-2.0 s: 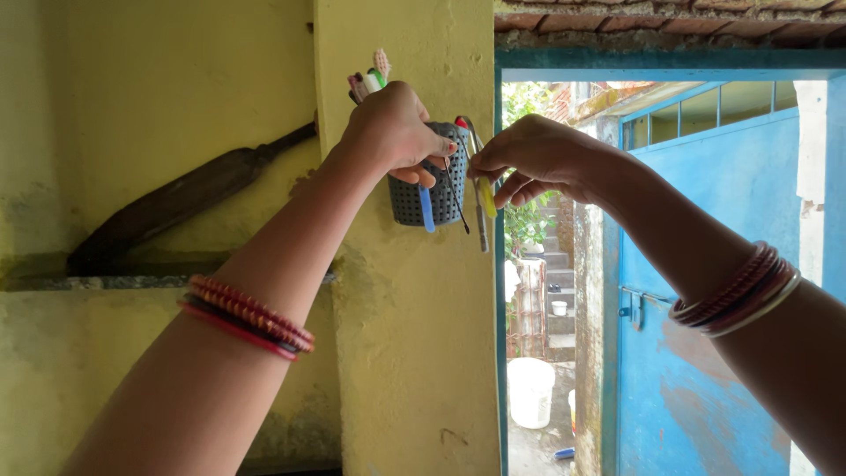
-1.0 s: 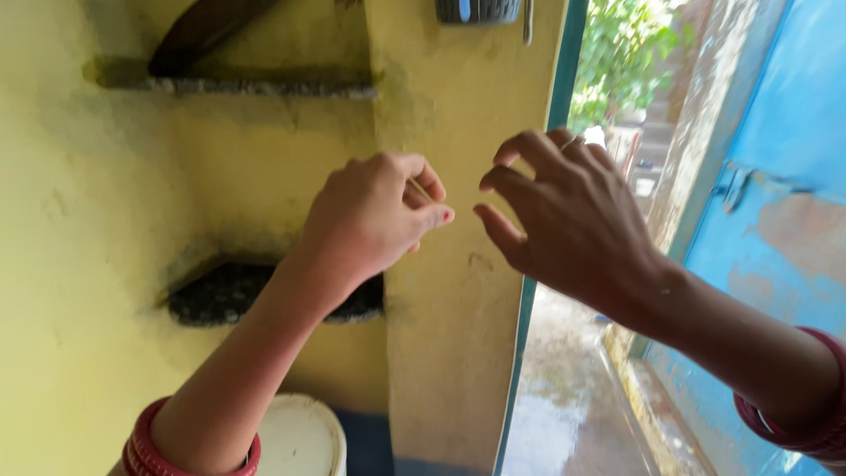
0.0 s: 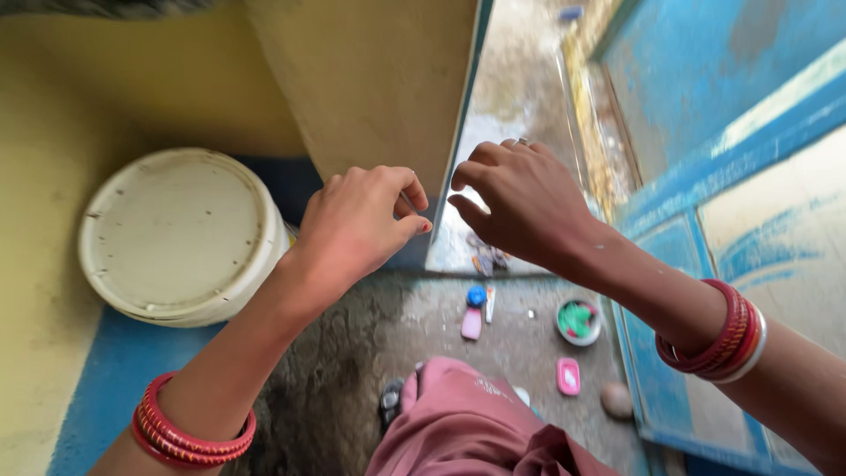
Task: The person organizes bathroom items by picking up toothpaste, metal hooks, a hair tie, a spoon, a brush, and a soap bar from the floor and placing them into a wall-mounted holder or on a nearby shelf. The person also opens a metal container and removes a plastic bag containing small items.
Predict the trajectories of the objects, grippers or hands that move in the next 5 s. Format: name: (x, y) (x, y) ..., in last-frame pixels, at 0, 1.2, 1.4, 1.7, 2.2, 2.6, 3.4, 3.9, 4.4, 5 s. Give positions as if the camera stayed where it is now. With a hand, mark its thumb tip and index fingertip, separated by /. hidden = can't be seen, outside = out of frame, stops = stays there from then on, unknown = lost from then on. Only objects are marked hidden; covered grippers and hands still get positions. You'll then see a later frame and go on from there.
white toothpaste tube: (490, 304) (490, 304) (490, 304) (490, 304) (490, 304) (490, 304) (518, 322) (548, 323) (547, 331) (535, 322)
steel spoon: (527, 313) (527, 313) (527, 313) (527, 313) (527, 313) (527, 313) (527, 313) (527, 313) (528, 316) (507, 323)
left hand: (421, 222)/(414, 206) (496, 314)/(495, 307) (497, 326)/(495, 321) (495, 330)/(495, 325) (499, 329)/(490, 318) (501, 319)/(488, 314) (510, 327)/(504, 331) (518, 317)/(516, 302) (514, 311)/(512, 311) (498, 330)/(494, 331)
right hand: (457, 202)/(464, 193) (540, 314)/(541, 315) (531, 328)/(532, 328) (514, 333)/(514, 333) (501, 332)/(500, 329) (497, 322)/(500, 312) (524, 326)/(520, 320) (543, 330)/(542, 335) (547, 335)/(538, 338) (536, 326)/(534, 325)

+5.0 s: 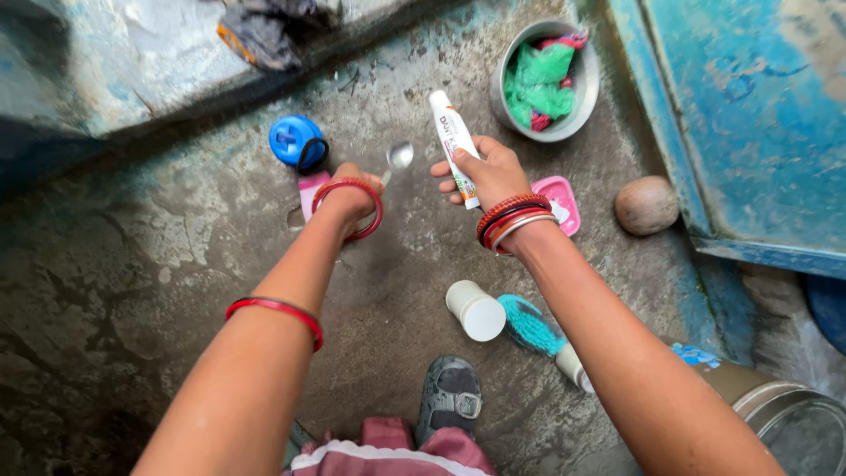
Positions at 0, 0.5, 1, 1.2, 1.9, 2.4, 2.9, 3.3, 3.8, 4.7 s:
white toothpaste tube: (455, 148) (488, 215) (444, 178) (412, 165) (435, 188) (470, 162) hidden hidden hidden hidden
steel spoon: (393, 165) (462, 208) (438, 224) (438, 224) (438, 224) (438, 224) (438, 224) (438, 224) hidden hidden
black hair tie: (312, 155) (312, 155) (312, 155) (312, 155) (312, 155) (258, 105) hidden hidden hidden hidden
left hand: (383, 182)/(379, 187) (439, 217)/(442, 211) (377, 191)/(378, 180) (309, 169)/(304, 160) (297, 134)/(295, 127) (270, 111)/(239, 63) unknown
right hand: (459, 149)/(452, 147) (487, 214)/(481, 211) (447, 182)/(438, 176) (417, 169)/(408, 163) (439, 192)/(434, 186) (474, 186)/(459, 149) unknown

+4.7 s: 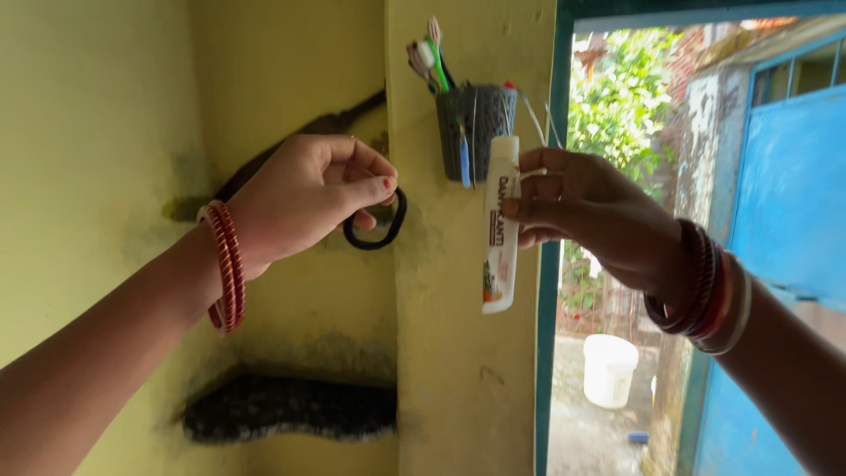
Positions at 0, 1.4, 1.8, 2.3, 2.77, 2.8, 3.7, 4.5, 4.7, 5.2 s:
white toothpaste tube: (500, 225) hidden (493, 76) (493, 76) (493, 76) (493, 76) (493, 76) (493, 76) (493, 76) hidden
black hair tie: (375, 217) (405, 23) (408, 4) (405, 32) (425, 33) (424, 32) (443, 37) (437, 79) (435, 91) hidden
green toothbrush: (435, 67) (435, 67) (435, 67) (463, 58) (460, 58) (457, 59) (447, 65) (447, 65) (447, 65) hidden
white toothbrush with pink bristles: (435, 34) (435, 34) (435, 34) hidden hidden hidden (483, 68) (475, 58) (475, 58) hidden
left hand: (387, 186)/(386, 191) (409, 3)/outside outside (410, 18)/(408, 14) (431, 16)/(430, 8) (428, 16)/(428, 8) (447, 28)/(446, 21) (461, 130)/(457, 106) (454, 164)/(457, 147) (467, 434)/(466, 423)
right hand: (513, 207)/(499, 181) (498, 71)/(495, 69) (451, 23)/outside (475, 17)/(468, 10) (477, 42)/(471, 23) (473, 43)/(467, 21) (484, 59)/(482, 52) (499, 97)/(492, 82) (486, 162)/(484, 144) (486, 444)/(482, 420)

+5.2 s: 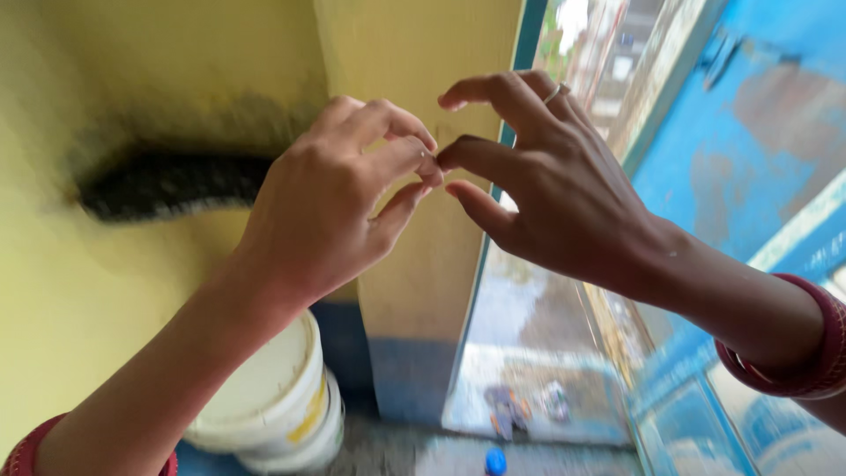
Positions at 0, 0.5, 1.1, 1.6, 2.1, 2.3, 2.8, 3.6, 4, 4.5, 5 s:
black metal hair clip: hidden hidden hidden hidden (530, 452) (529, 455) (528, 461) (556, 443) (581, 425) (642, 381) (627, 343)
left hand: (425, 189)/(423, 174) (513, 383)/(516, 375) (615, 456)/(616, 445) (544, 442)/(545, 437) (525, 456)/(524, 453) (525, 465)/(522, 462) (513, 461)/(512, 459) (553, 452)/(550, 457) (591, 440)/(586, 443) (639, 389)/(619, 387) (623, 352)/(597, 342)
right hand: (450, 200)/(446, 171) (534, 383)/(529, 366) (649, 453)/(643, 446) (580, 463)/(576, 459) outside/(536, 473) (527, 473)/(530, 460) (529, 459)/(530, 459) (565, 444)/(558, 451) (595, 436)/(593, 438) (655, 386)/(642, 381) (664, 353)/(630, 335)

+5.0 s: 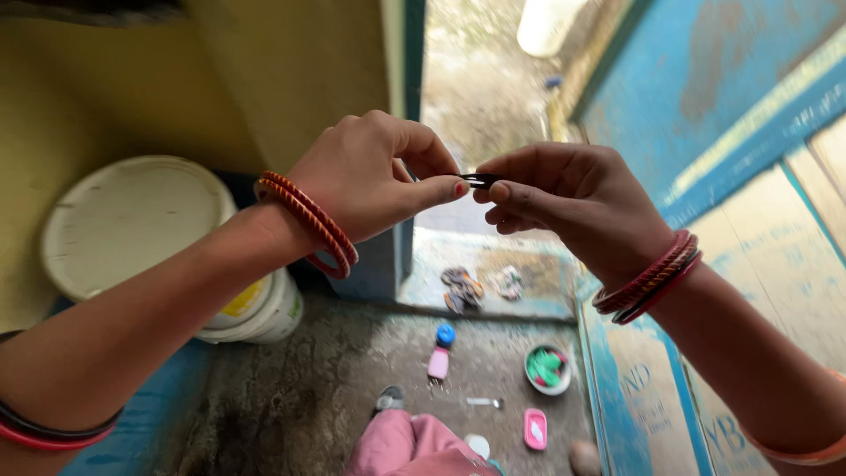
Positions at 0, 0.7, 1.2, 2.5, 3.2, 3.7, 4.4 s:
black metal hair clip: (476, 181) outside outside hidden hidden hidden hidden
left hand: (459, 188)/(443, 181) outside unknown
right hand: (505, 188)/(482, 172) outside unknown

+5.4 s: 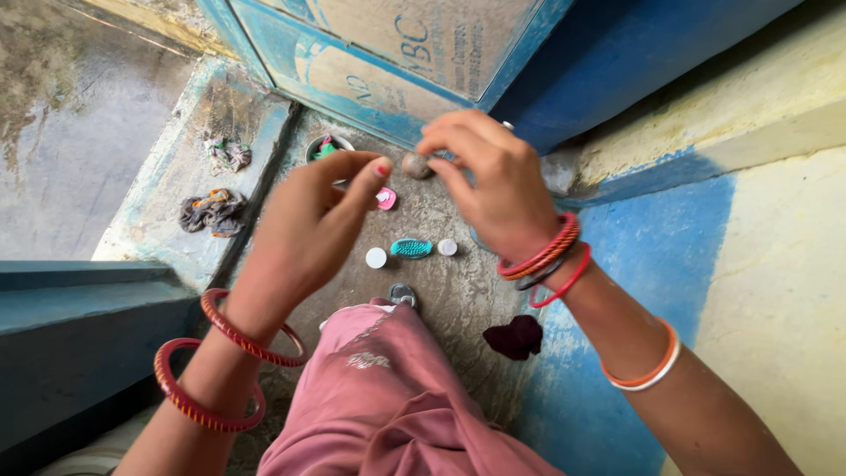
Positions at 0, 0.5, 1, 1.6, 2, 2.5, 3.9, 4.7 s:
turquoise scrub brush: (411, 247) (411, 247) (411, 247) (411, 247) (411, 247) (407, 251) (413, 232) (387, 197)
left hand: (386, 166)/(383, 167) (313, 178)/(366, 202) (393, 174)/(412, 194) (417, 217)/(426, 224) (406, 244)/(408, 247) (407, 254)/(398, 259) (410, 240)/(399, 241) (382, 214)/(372, 208)
right hand: (435, 161)/(430, 150) (316, 241)/(294, 215) (398, 238)/(380, 221) (449, 223)/(440, 218) (436, 259)/(434, 254) (418, 263)/(414, 238) (414, 249)/(421, 215) (385, 228)/(395, 170)

